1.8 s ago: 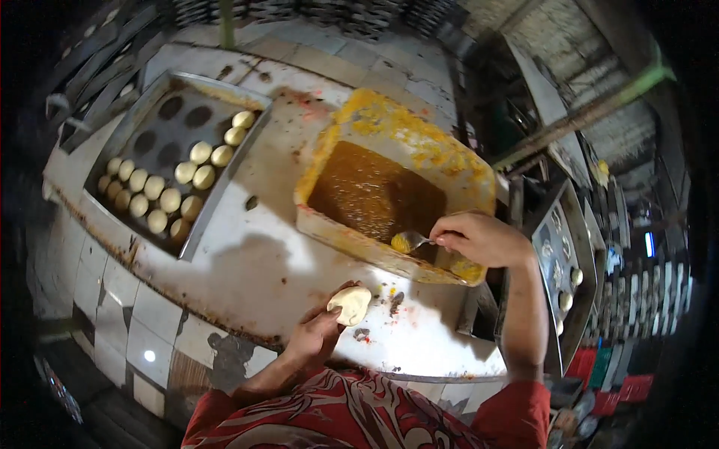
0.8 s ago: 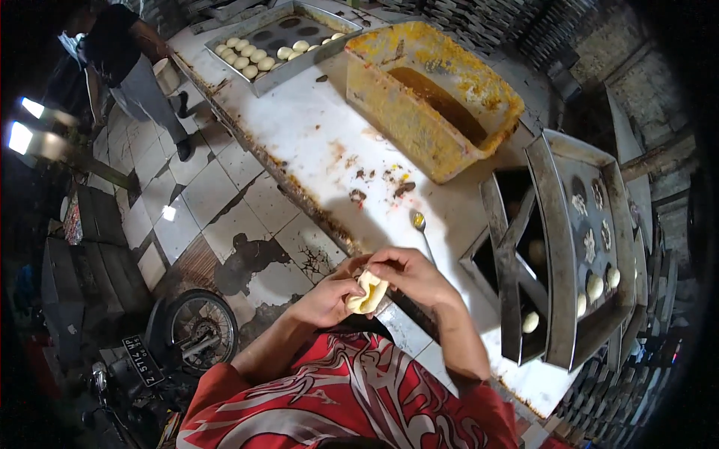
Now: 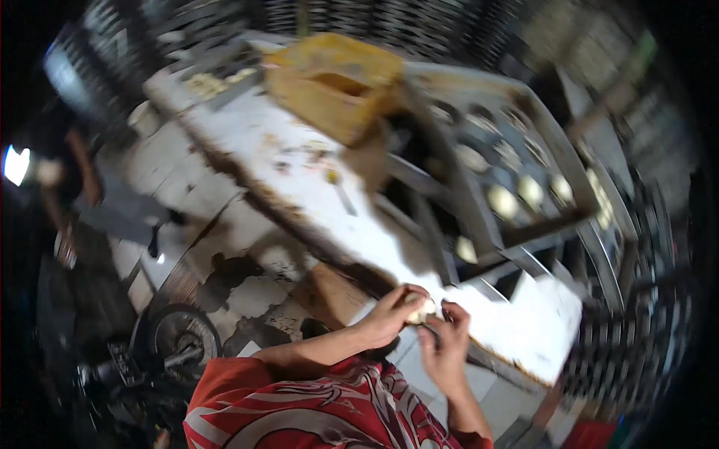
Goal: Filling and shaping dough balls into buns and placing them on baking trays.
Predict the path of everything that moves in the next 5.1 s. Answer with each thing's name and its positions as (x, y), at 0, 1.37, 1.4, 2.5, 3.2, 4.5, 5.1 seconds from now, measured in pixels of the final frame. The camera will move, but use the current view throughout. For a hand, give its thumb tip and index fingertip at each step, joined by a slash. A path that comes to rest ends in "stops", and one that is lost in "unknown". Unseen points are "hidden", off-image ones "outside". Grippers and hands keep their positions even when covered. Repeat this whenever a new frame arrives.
metal spoon: (340, 191) (340, 191) (340, 191) (340, 191) hidden (340, 182) (314, 193)
pale dough ball: (420, 309) (474, 374) (450, 357) (478, 154) stops
pale dough ball: hidden hidden hidden (610, 191) (599, 220) (289, 315) (268, 164)
left hand: (425, 301)/(429, 297) (433, 312)/(453, 316) (417, 293)/(449, 306) (518, 146)/(494, 144) (422, 283)/(429, 290) (292, 319)/(290, 303) (247, 162)/(269, 157)
right hand: (423, 332)/(428, 322) (577, 322)/(573, 314) (585, 324)/(578, 314) (469, 354)/(467, 344) (599, 215)/(601, 227) (349, 187)/(356, 184) (324, 206)/(324, 200)

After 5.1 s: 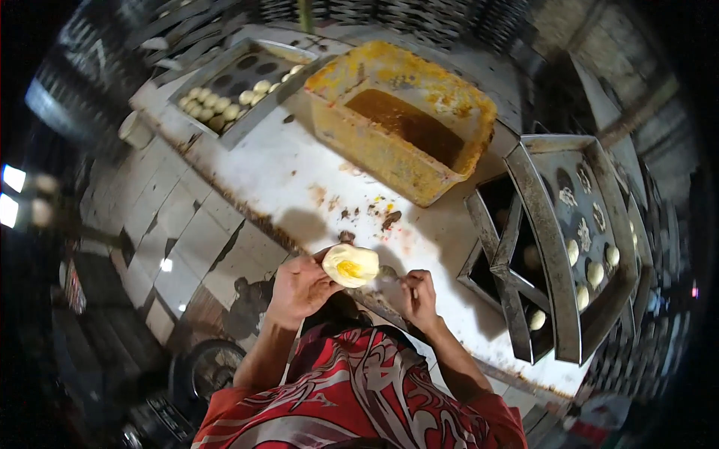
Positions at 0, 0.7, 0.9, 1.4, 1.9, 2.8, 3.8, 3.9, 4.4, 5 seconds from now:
metal spoon: (395, 276) (411, 268) (411, 268) (411, 268) (411, 268) (411, 268) (411, 268) (411, 268) (406, 177) (384, 137)
pale dough ball: (351, 265) (419, 313) (462, 378) (557, 385) (567, 383) (581, 379) (589, 232) stops
pale dough ball: hidden hidden hidden hidden hidden (637, 260) (440, 359) (438, 347) (408, 260) (297, 204)
left hand: (321, 267)/(346, 250) (410, 313)/(424, 300) (450, 378)/(462, 368) (549, 387)/(558, 376) (555, 371)/(562, 362) (631, 268)/(634, 259) (443, 368)/(439, 341) (430, 363)/(428, 332) (407, 281)/(405, 243) (289, 198)/(307, 202)
right hand: (403, 285)/(405, 281) (413, 332)/(422, 321) (448, 389)/(460, 381) (510, 407)/(518, 402) (545, 367)/(551, 360) (579, 383)/(577, 377) (447, 340)/(445, 333) (432, 299)/(431, 295) (416, 191)/(418, 184) (382, 142)/(384, 143)

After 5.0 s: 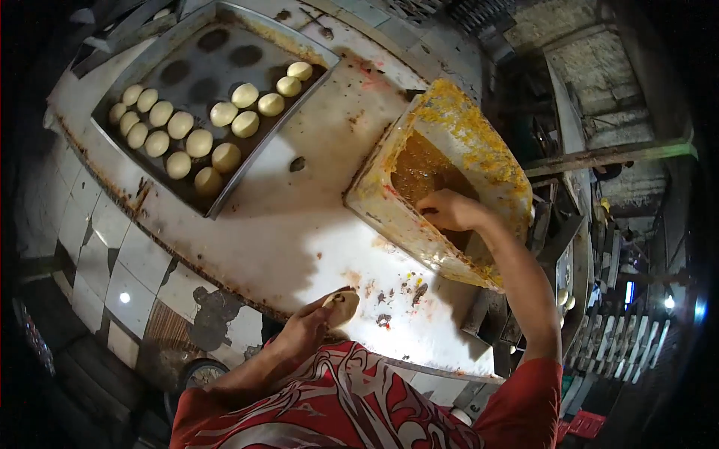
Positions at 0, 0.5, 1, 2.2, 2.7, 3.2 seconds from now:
metal spoon: (427, 211) (454, 243) (484, 284) (430, 336) stops
pale dough ball: (340, 306) (374, 308) (439, 295) (429, 421) (483, 421) (513, 375)
left hand: (334, 306)/(345, 296) (366, 305)/(376, 291) (419, 288)/(438, 274) (420, 419)/(432, 410) (483, 412)/(484, 409) (515, 381)/(516, 372)
right hand: (425, 218)/(424, 215) (414, 222)/(413, 218) (484, 297)/(485, 289) (432, 430)/(437, 428) (483, 430)/(489, 428) (517, 391)/(520, 385)

